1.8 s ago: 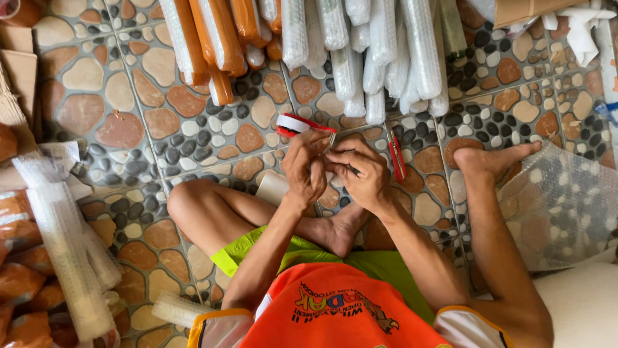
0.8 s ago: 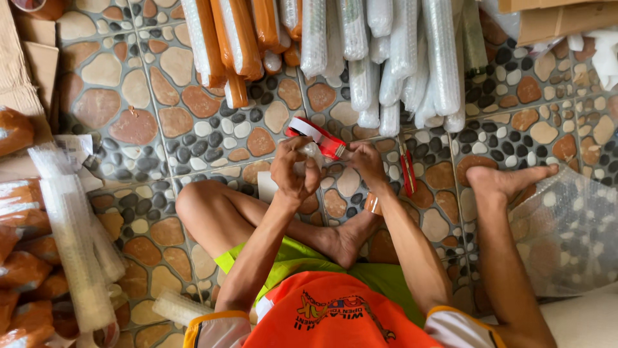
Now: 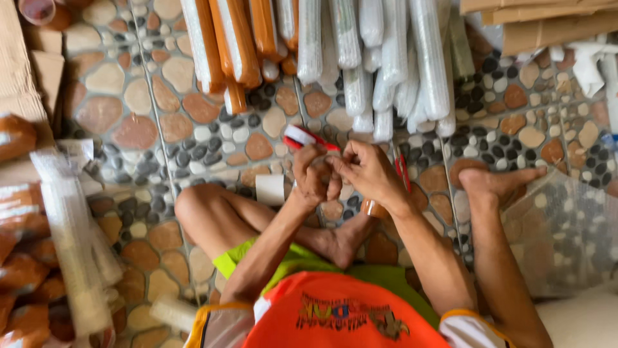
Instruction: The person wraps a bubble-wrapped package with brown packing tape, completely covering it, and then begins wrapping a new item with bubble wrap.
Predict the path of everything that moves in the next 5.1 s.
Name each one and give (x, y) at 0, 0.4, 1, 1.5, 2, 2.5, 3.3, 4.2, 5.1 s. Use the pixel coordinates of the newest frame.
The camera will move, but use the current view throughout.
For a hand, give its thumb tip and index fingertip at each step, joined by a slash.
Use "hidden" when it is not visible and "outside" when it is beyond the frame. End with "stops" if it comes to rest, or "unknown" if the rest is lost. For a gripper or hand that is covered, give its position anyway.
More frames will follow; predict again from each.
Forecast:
bubble-wrapped tube: (323, 169) (319, 175) (294, 169) (341, 195) (347, 173) (353, 161) (313, 168) (324, 151) (319, 184)
left hand: (335, 178)/(326, 175) (334, 199)/(320, 177) (198, 146)/(206, 156) (313, 191)/(315, 163) (331, 176)/(340, 157) (346, 165)/(354, 142) (307, 172)/(301, 163) (336, 171)/(325, 170) (339, 200)/(319, 164)
right hand: (330, 164)/(345, 173) (326, 171)/(328, 158) (301, 232)/(300, 221) (318, 208)/(335, 173) (345, 189)/(358, 180) (362, 180)/(351, 176) (332, 146)/(334, 136) (357, 152)/(363, 157) (327, 189)/(311, 153)

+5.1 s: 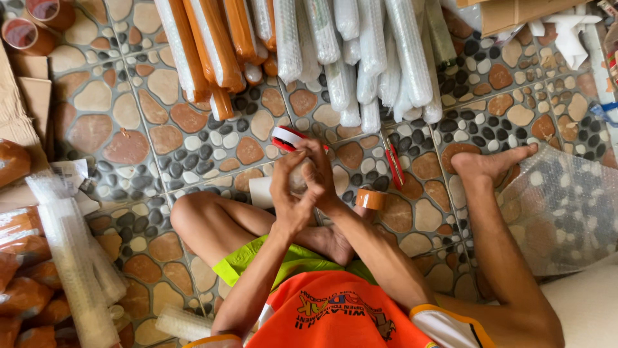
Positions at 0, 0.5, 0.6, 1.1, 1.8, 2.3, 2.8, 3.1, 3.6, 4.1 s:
bubble-wrapped tube: (301, 176) (258, 180) (262, 158) (315, 44) stops
bubble-wrapped tube: (71, 261) (71, 261) (71, 261) (58, 247) (326, 170) (327, 167) (329, 162) (323, 160) (308, 169) (275, 152)
left hand: (325, 192)/(303, 157) (192, 153)/(197, 157) (181, 152)/(166, 142) (87, 234)/(42, 236) (324, 202)/(325, 164) (327, 176)/(330, 168) (313, 152)/(335, 132) (322, 158)/(322, 140) (321, 179)/(305, 164) (276, 152)/(273, 149)
right hand: (313, 182)/(297, 148) (314, 214)/(313, 185) (317, 197)/(321, 170) (343, 83)/(352, 64) (317, 194)/(332, 167) (333, 190)/(341, 167) (347, 165)/(343, 170) (328, 165)/(337, 147) (316, 158)/(311, 142) (327, 157)/(328, 155)

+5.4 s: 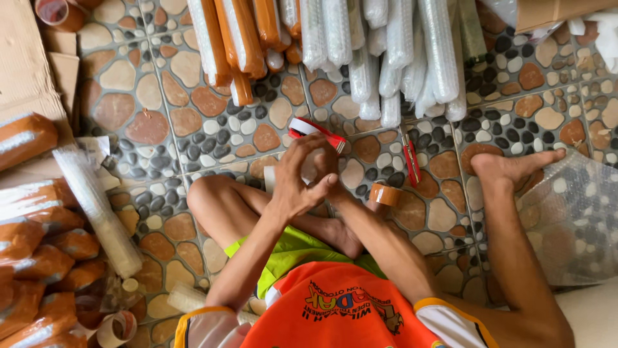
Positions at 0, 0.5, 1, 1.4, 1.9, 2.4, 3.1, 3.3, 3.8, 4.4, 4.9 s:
bubble-wrapped tube: (315, 166) (312, 166) (344, 173) (332, 168) (330, 158) (318, 151) (266, 140) (258, 132) (284, 138) (308, 176) (300, 188)
left hand: (335, 179)/(326, 140) (209, 144)/(213, 138) (340, 184)/(341, 152) (327, 171)/(339, 161) (317, 167)/(342, 142) (314, 160)/(325, 153) (283, 158)/(289, 144) (280, 157)/(274, 134) (314, 169)/(280, 141) (316, 200)/(318, 138) (286, 175)/(266, 136)
right hand: (311, 148)/(310, 118) (313, 223)/(309, 187) (317, 187)/(336, 164) (348, 194)/(352, 171) (342, 170)/(341, 175) (326, 162)/(332, 149) (332, 147)/(332, 142) (343, 152)/(347, 151) (316, 147)/(321, 153) (307, 168)/(328, 164) (302, 228)/(303, 161)

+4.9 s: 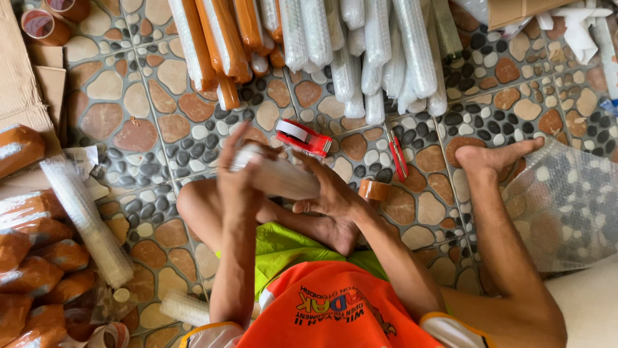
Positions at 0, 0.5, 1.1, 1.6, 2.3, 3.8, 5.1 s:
bubble-wrapped tube: (276, 174) (273, 186) (353, 36) (439, 45) stops
bubble-wrapped tube: (87, 222) (87, 222) (78, 203) (75, 128) (336, 153) (330, 169) (309, 150)
left hand: (268, 168)/(247, 132) (228, 163)/(228, 155) (101, 203)/(55, 213) (125, 170)/(85, 171) (325, 193)/(326, 142) (327, 174)/(317, 149) (314, 170)/(292, 143)
right hand: (288, 221)/(286, 157) (331, 232)/(333, 202) (373, 114)/(395, 100) (360, 109)/(366, 92) (320, 180)/(347, 146) (326, 166)/(329, 160) (348, 142)/(352, 145)

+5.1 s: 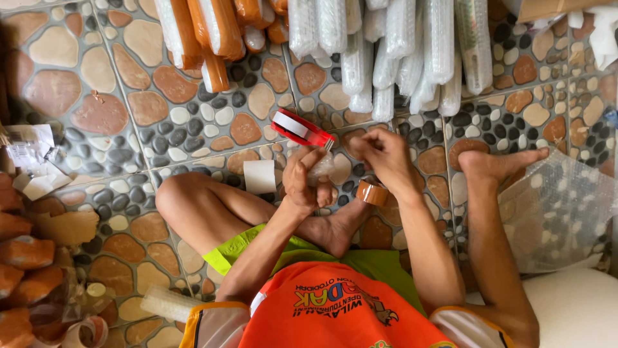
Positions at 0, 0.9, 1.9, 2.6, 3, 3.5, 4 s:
bubble-wrapped tube: (317, 168) (309, 193) (341, 204) (332, 196) (316, 182) (289, 172) (293, 167)
left hand: (322, 195)/(300, 168) (346, 216)/(322, 173) (340, 243)/(345, 177) (338, 212)/(345, 179) (326, 194)/(315, 178) (295, 171)/(295, 151) (306, 164)/(262, 136)
right hand: (356, 149)/(360, 151) (298, 193)/(301, 161) (322, 222)/(333, 186) (343, 207)/(333, 205) (309, 191)/(316, 172) (320, 147)/(322, 143) (350, 142)/(359, 145)

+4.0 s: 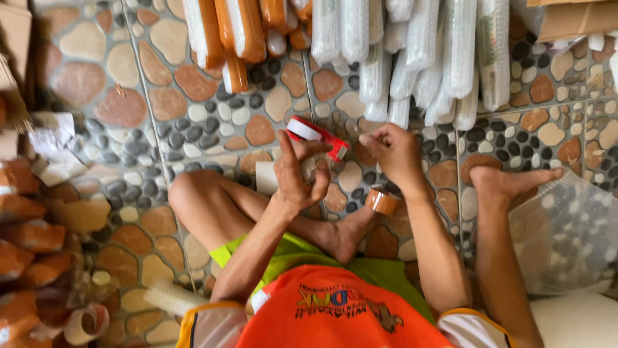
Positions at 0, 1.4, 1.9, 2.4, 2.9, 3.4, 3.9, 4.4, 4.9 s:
bubble-wrapped tube: (311, 166) (287, 174) (355, 185) (361, 184) (371, 190) stops
brown packing tape roll: (382, 201) (384, 200) (429, 195) (390, 209) (370, 213) (355, 231) (354, 240) (363, 250) (359, 242)
left hand: (323, 165)/(282, 133) (259, 167)/(245, 154) (315, 161)/(304, 166) (314, 163)/(303, 164) (332, 213)/(328, 199) (358, 263)/(352, 257) (363, 274)/(356, 270) (371, 282)/(364, 277) (374, 274)/(364, 269)
right hand: (365, 146)/(374, 149) (381, 221)/(387, 194) (423, 207)/(427, 206) (386, 231)/(390, 229) (371, 236)/(371, 239) (368, 256)/(393, 211) (377, 247)/(381, 221) (386, 262)/(398, 253) (376, 253)/(384, 244)

